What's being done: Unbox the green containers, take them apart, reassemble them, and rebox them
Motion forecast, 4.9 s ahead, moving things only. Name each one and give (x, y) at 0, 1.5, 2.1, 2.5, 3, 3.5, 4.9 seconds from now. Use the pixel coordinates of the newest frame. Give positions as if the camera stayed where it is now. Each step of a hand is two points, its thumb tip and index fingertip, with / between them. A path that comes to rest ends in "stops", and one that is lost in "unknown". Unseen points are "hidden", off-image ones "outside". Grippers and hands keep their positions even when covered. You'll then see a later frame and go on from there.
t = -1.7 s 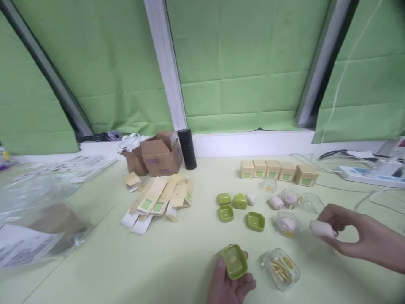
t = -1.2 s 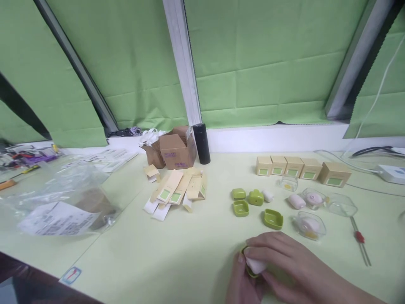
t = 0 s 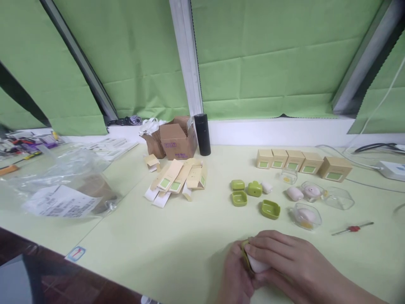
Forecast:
green container lid: (246, 258) (240, 249) (260, 252) outside (360, 208) (374, 216) (347, 205)
white rounded insert: (257, 261) (249, 251) (272, 257) outside (345, 202) (363, 224) (336, 211)
clear plastic container: (289, 177) (289, 177) (289, 177) (289, 177) (291, 171) (318, 219) (338, 219)
left hand: (243, 245)/(252, 249) (238, 243)/(248, 246) (260, 252)/(262, 232) (236, 174)/(234, 163) (305, 167)/(303, 164) (309, 196)/(320, 205) (219, 173)/(208, 166)
right hand: (260, 270)/(244, 256) (264, 264)/(250, 243) (277, 275)/(259, 241) outside (357, 206)/(338, 195) (380, 229)/(350, 196) (349, 211)/(329, 191)

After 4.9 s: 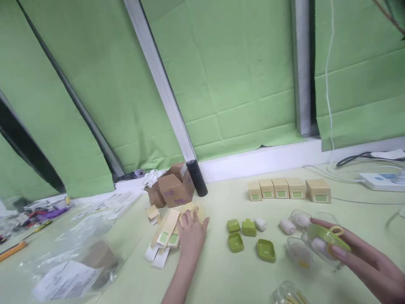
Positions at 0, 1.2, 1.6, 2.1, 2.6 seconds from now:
small tan carton with green label: (195, 216) (278, 249) (267, 239) (263, 239) (257, 234)
left hand: (210, 221)/(202, 214) (274, 250)/(260, 220) (261, 236)/(262, 222) (253, 230)/(262, 227) (252, 230)/(257, 222)
right hand: (326, 244)/(311, 222) (272, 217)/(263, 216) (276, 219)/(266, 204) (275, 277)/(258, 253) (274, 259)/(258, 248)

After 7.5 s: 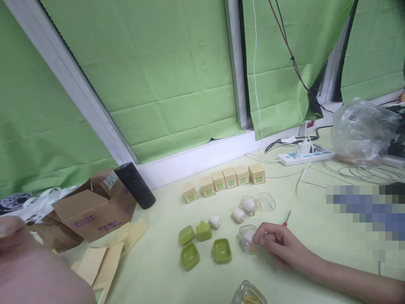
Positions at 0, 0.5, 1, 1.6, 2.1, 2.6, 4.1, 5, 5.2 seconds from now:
green container lid: (190, 257) (190, 259) (190, 253) (198, 263) (201, 266) (197, 260) (196, 283) (191, 299) (191, 299)
small yellow loop strap: hidden hidden hidden (255, 298) (235, 240) (208, 243) hidden (204, 275) (204, 275)
right hand: (257, 240)/(256, 248) outside outside (254, 294)/(252, 300) (228, 250)/(228, 242) (203, 253)/(208, 257) (206, 290)/(197, 271) outside outside

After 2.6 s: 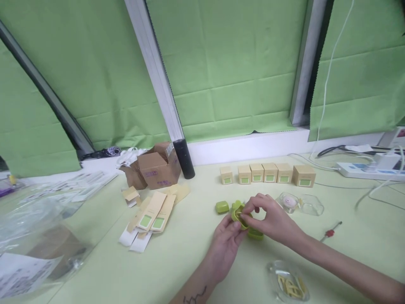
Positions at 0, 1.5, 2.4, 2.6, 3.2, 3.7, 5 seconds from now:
green container lid: (240, 217) (242, 228) (244, 231) stops
green container lid: (221, 207) (221, 207) (221, 207) (221, 207) (217, 201) (243, 218) (248, 225)
small yellow loop strap: (242, 214) hidden (236, 235) (236, 235) hidden hidden hidden
small yellow loop strap: hidden hidden hidden hidden (259, 238) (252, 214) hidden
left hand: (240, 223)/(241, 211) (235, 224)/(231, 225) (218, 218)/(220, 210) (221, 215)/(217, 201) (216, 205)/(220, 201) (242, 225)/(246, 214) (247, 227)/(242, 228)
right hand: (244, 215)/(247, 220) (246, 238)/(240, 223) (281, 275)/(272, 278) (282, 276)/(278, 282) (272, 239)/(260, 238) (250, 217)/(253, 213) (247, 223)/(248, 231)

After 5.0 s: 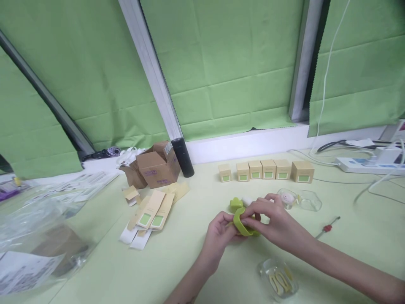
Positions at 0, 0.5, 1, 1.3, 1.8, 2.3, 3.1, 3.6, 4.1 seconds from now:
green container lid: (244, 222) (245, 236) (220, 219) stops
green container lid: (252, 225) (252, 225) (252, 225) (252, 225) (255, 220) (240, 210) (248, 207) (249, 211) (247, 214)
left hand: (243, 224)/(238, 225) (245, 238)/(235, 232) (214, 215)/(212, 214) (211, 213)/(213, 207) (253, 225)/(259, 220) (236, 202)/(235, 201) (252, 219)/(248, 207) (257, 224)/(248, 214) (253, 221)/(245, 220)
right hand: (243, 220)/(244, 228) (249, 243)/(236, 230) (276, 266)/(282, 275) (268, 275)/(262, 270) (263, 265)/(261, 262) (264, 213)/(255, 211) (254, 207)/(253, 213) (253, 211)/(250, 219) (252, 224)/(246, 206)

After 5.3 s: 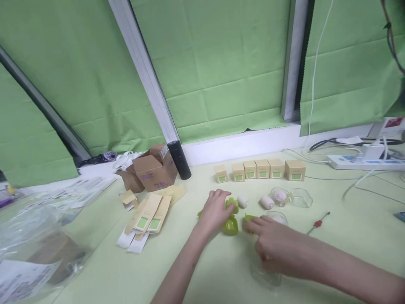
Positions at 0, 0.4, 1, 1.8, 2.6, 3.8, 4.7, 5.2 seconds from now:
green container lid: (232, 205) (233, 200) (230, 213) (240, 212) (242, 227) (236, 210) (254, 245) (252, 245)
white rounded insert: (266, 202) (266, 202) hidden hidden hidden (266, 203) (262, 238) (260, 248)
left hand: (236, 204)/(235, 197) (238, 204)/(233, 198) (222, 206)/(231, 201) (232, 214)/(238, 210) (242, 227)/(234, 222) (231, 215)/(234, 204) (251, 238)/(255, 231) (252, 246)/(262, 235)

